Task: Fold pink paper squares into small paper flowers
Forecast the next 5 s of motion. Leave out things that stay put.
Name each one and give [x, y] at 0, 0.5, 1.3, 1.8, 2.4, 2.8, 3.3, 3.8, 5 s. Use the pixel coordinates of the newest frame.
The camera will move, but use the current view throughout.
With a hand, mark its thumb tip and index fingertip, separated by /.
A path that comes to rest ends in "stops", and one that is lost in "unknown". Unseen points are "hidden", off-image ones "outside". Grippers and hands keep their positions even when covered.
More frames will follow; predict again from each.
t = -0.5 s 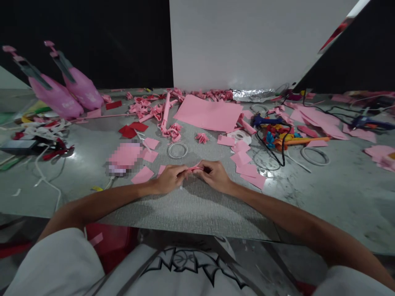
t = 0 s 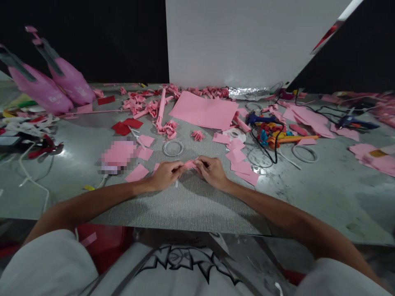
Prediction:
small folded pink paper: [189, 165] [194, 155] [202, 150] stops
small pink paper square: [201, 166] [201, 166] [199, 163] [195, 170] [193, 167] [189, 165] stops
left hand: [188, 165]/[179, 176] [188, 163]/[180, 173] [185, 165]/[182, 171] [186, 168]/[188, 166] [186, 167]/[189, 167] [181, 164]/[185, 165] stops
right hand: [192, 157]/[198, 171] [199, 149]/[202, 162] [192, 162]/[195, 159] [187, 167]/[196, 165] [189, 167]/[188, 162] [190, 164]/[187, 159] [187, 164]/[185, 159] [188, 165]/[183, 156] [190, 166]/[180, 164]

